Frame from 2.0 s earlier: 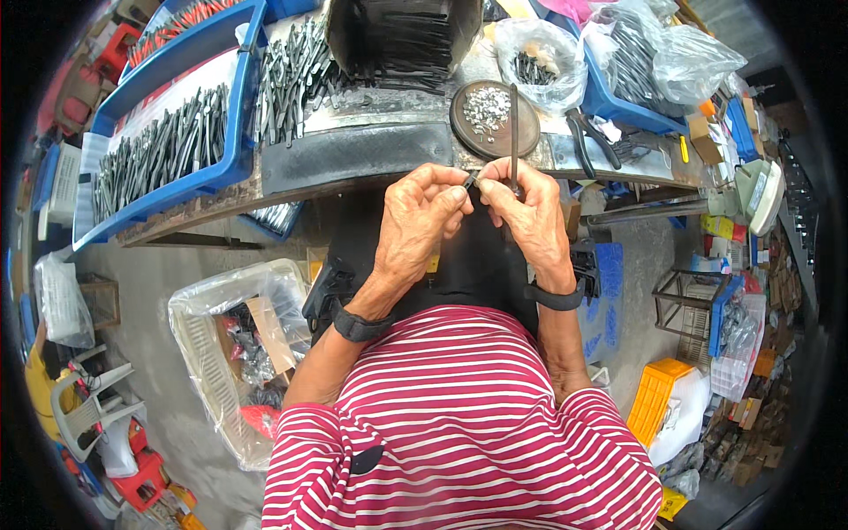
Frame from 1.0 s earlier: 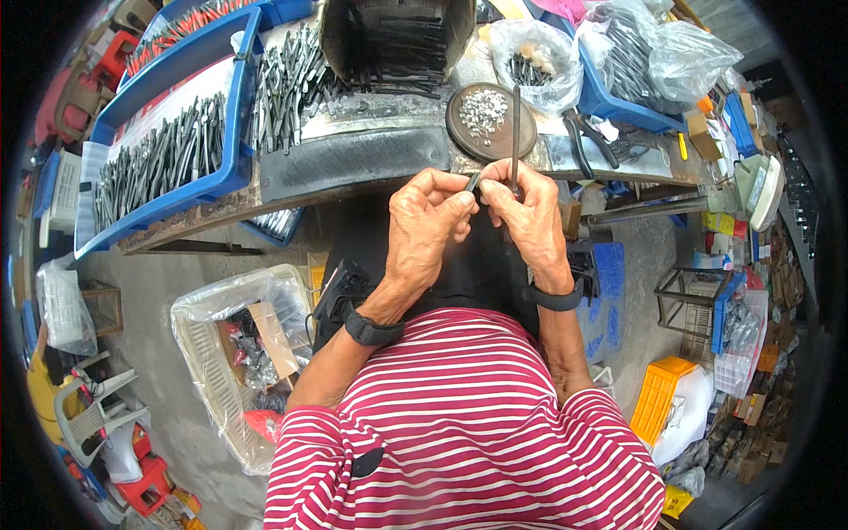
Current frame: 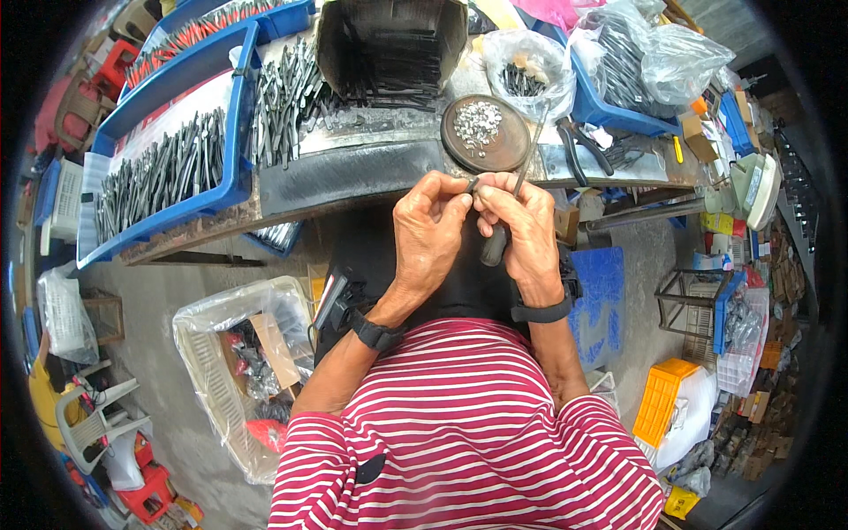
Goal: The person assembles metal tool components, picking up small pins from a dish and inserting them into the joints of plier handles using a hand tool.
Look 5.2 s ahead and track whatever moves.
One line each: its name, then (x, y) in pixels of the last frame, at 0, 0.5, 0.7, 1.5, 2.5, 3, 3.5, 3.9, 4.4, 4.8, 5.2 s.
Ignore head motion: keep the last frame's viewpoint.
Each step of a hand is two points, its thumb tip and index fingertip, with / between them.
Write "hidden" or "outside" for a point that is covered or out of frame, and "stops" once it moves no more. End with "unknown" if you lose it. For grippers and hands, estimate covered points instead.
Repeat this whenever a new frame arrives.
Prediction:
thin metal hand tool with dark handle: (518, 185) (525, 166) (532, 163) (513, 66) (521, 80) (520, 78) (525, 68) (528, 71) (525, 73) (559, 89) (509, 156)
slim black metal handle piece: (470, 189) (475, 177) (478, 179) (468, 194) (465, 202) (465, 199) (469, 197) (468, 197) (462, 187) (457, 184) (444, 175)
left hand: (470, 196)/(469, 188) (469, 183)/(475, 178) (473, 184)/(474, 178) (461, 200)/(471, 193) (458, 207)/(466, 202) (462, 206)/(468, 198) (466, 204)/(471, 195) (463, 203)/(469, 194) (455, 192)/(461, 183) (451, 187)/(456, 177) (438, 181)/(440, 168)
right hand: (487, 187)/(479, 183) (491, 176)/(485, 173) (500, 170)/(494, 167) (517, 78)/(512, 75) (532, 96)/(519, 77) (528, 93)/(527, 85) (520, 87)/(524, 79) (520, 91)/(520, 80) (524, 92)/(525, 85) (535, 88)/(536, 88) (476, 167)/(473, 171)

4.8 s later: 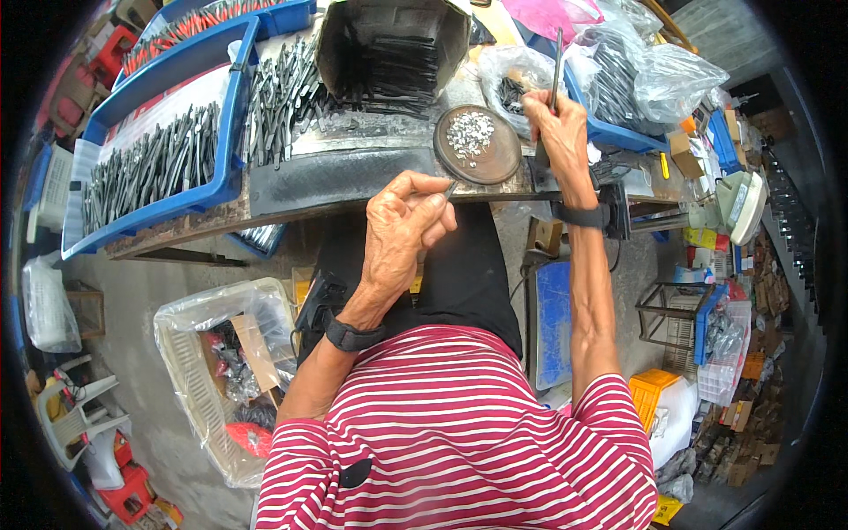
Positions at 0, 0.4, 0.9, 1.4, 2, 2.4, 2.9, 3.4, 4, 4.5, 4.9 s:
thin metal hand tool with dark handle: (553, 103) (501, 167) (491, 176) (476, 203) (522, 182) (520, 185) (518, 189) (518, 193) (523, 208) (527, 198) (520, 191)
slim black metal handle piece: (449, 192) (437, 183) (439, 190) (443, 197) (453, 206) (456, 208) (456, 209) (454, 214) (456, 222) (460, 212) (451, 195)
small black metal insert: hidden (459, 180) (445, 207) (445, 217) (472, 198) (469, 198) (467, 199) (465, 205) (467, 215) (472, 205) (462, 188)
left hand: (443, 196)/(448, 185) (431, 189)/(433, 175) (438, 198)/(438, 185) (440, 204)/(444, 192) (446, 215)/(451, 204) (448, 218)/(452, 207) (448, 219)/(450, 208) (447, 220)/(445, 209) (449, 226)/(447, 214) (458, 216)/(462, 202) (442, 205)/(445, 198)
right hand: (529, 101)/(530, 101) (469, 176)/(465, 180) (456, 194)/(455, 196) (448, 226)/(445, 207) (485, 180)/(486, 178) (482, 177)/(484, 177) (482, 178)/(482, 179) (477, 184)/(482, 189) (478, 197)/(486, 201) (485, 184)/(491, 190) (477, 179)/(476, 182)

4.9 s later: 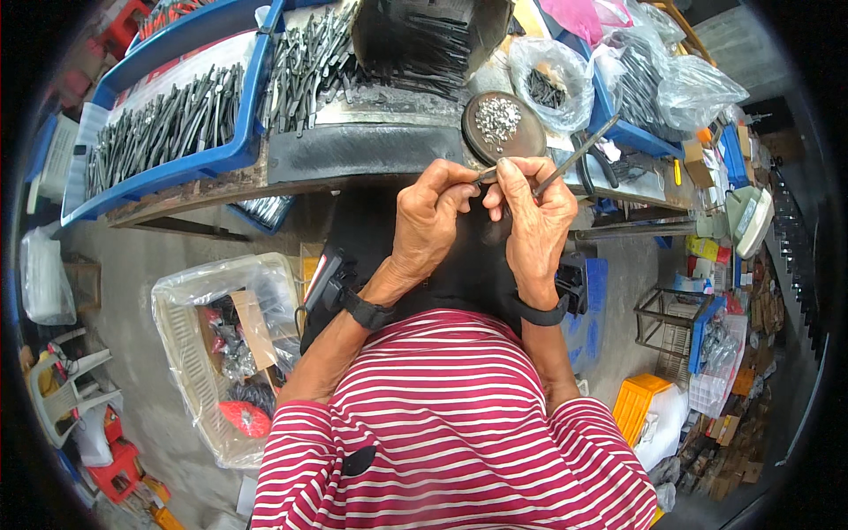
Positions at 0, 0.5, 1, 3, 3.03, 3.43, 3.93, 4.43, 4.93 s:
thin metal hand tool with dark handle: (549, 180) (592, 117) (617, 101) (506, 166) (505, 167) (524, 157) (535, 185) (526, 195) (533, 194)
slim black metal handle piece: (478, 178) (443, 139) (449, 142) (462, 166) (461, 166) (465, 172) (471, 172) stops
small black metal insert: (490, 172) (454, 132) (461, 135) (471, 150) (470, 150) (477, 153) (482, 156) stops
left hand: (467, 187)/(472, 181) (442, 142)/(440, 137) (448, 147)/(445, 142) (455, 177)/(456, 165) (456, 177)/(457, 165) (460, 178)/(461, 169) stops
right hand: (508, 164)/(505, 167) (573, 110)/(568, 91) (587, 87)/(585, 65) (499, 171)/(506, 152) (500, 171)/(505, 153) (508, 166)/(513, 159) (480, 180)/(486, 174) (480, 182)/(488, 174) (481, 180)/(493, 171)

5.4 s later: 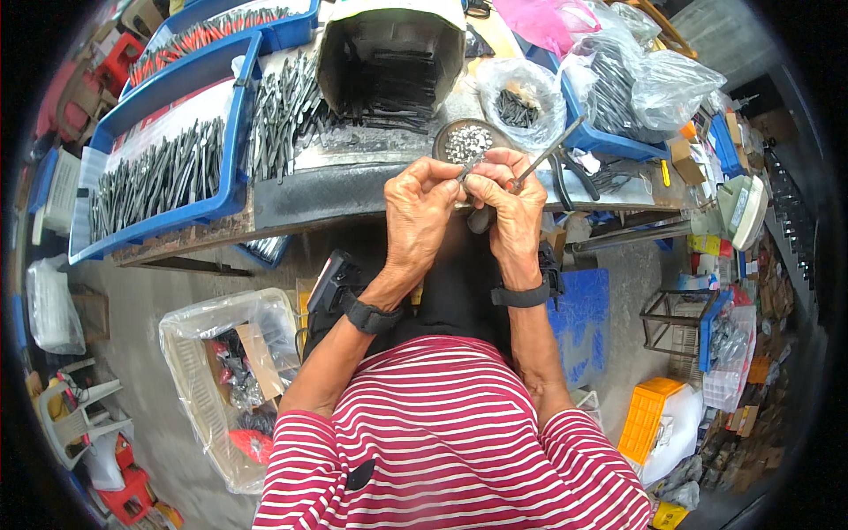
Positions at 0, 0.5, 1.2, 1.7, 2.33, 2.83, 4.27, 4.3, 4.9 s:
thin metal hand tool with dark handle: (525, 174) (512, 173) (518, 168) (506, 167) (477, 159) (498, 170) (527, 182) (527, 179) (473, 204)
slim black metal handle piece: (464, 174) (473, 158) (475, 157) (461, 164) (447, 171) (290, 106) hidden hidden hidden
small black metal insert: (469, 166) (480, 149) (480, 148) hidden hidden hidden hidden hidden hidden
left hand: (458, 181)/(461, 171) (469, 164)/(474, 154) (469, 166)/(472, 155) (457, 171)/(461, 159) (444, 173)/(448, 163) (286, 136)/(294, 107) (391, 135)/(402, 122) (391, 135)/(402, 123) (383, 132)/(392, 122)
right hand: (471, 176)/(489, 157) (478, 160)/(493, 145) (486, 158)/(478, 158) (466, 166)/(467, 167) (458, 156)/(453, 168) (468, 165)/(462, 179) (498, 184)/(495, 177) (499, 184)/(498, 176) (468, 195)/(470, 176)

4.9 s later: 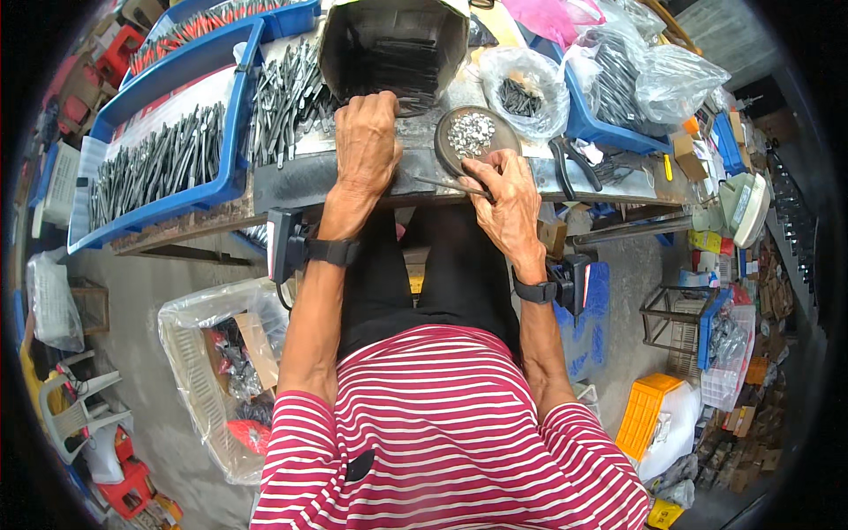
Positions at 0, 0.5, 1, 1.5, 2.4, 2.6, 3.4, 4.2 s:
thin metal hand tool with dark handle: (474, 192) (491, 179) (529, 166) (521, 173) (507, 176) (505, 178) (515, 177) (506, 178)
slim black metal handle piece: (408, 132) (402, 142) (441, 173) (450, 177) (451, 179) (451, 179) (452, 187) (448, 186)
left hand: (385, 119)/(394, 109) (390, 154)/(401, 142) (437, 183)/(444, 168) (446, 187)/(451, 176) (448, 193)/(450, 179) (449, 194)/(450, 180) (452, 201)/(454, 188) (444, 200)/(446, 190)
right hand: (470, 183)/(472, 163) (477, 180)/(480, 172) (483, 162)/(483, 160) (472, 174)/(463, 159) (468, 175)/(469, 155) (469, 176)/(470, 155) (470, 177)/(475, 161) (466, 184)/(468, 165)

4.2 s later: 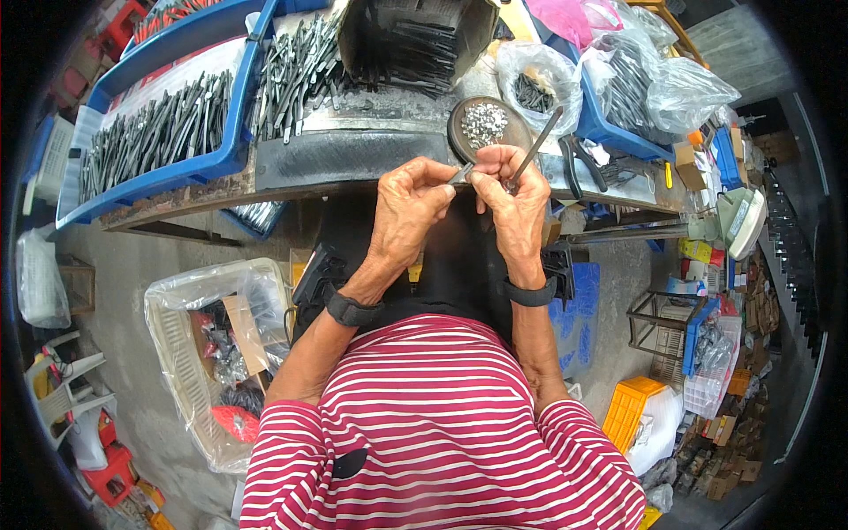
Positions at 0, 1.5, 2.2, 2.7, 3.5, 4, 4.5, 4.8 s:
thin metal hand tool with dark handle: (519, 171) (529, 178) (528, 171) (552, 171) (496, 154) (511, 168) (525, 178) (523, 180)
right hand: (478, 174)/(482, 155) (488, 173)/(490, 151) (484, 166)/(479, 165) (516, 163)/(510, 162) (509, 165)/(499, 144) (499, 179)/(503, 167) (474, 177)/(478, 172) (468, 177)/(477, 165)

